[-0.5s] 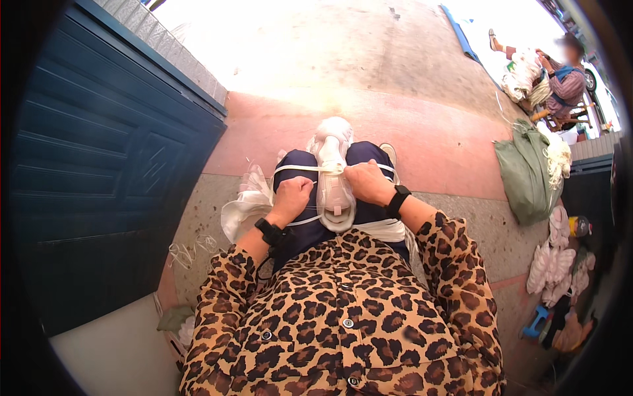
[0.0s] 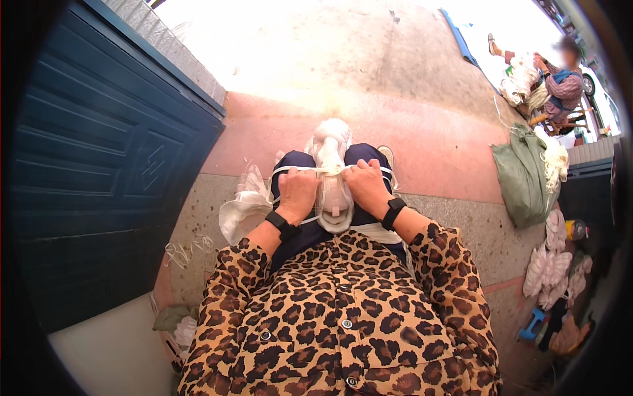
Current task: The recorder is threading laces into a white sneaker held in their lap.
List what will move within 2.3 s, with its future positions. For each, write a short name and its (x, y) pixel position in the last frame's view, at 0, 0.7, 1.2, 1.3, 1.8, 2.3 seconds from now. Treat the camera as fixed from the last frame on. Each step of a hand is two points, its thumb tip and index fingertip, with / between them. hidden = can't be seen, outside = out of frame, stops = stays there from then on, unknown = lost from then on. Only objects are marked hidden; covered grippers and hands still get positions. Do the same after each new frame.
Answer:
left hand: (321, 181)/(311, 183) (313, 193)/(311, 188) (310, 184)/(309, 186) (311, 181)/(310, 182) (326, 189)/(315, 190) (330, 181)/(326, 178)

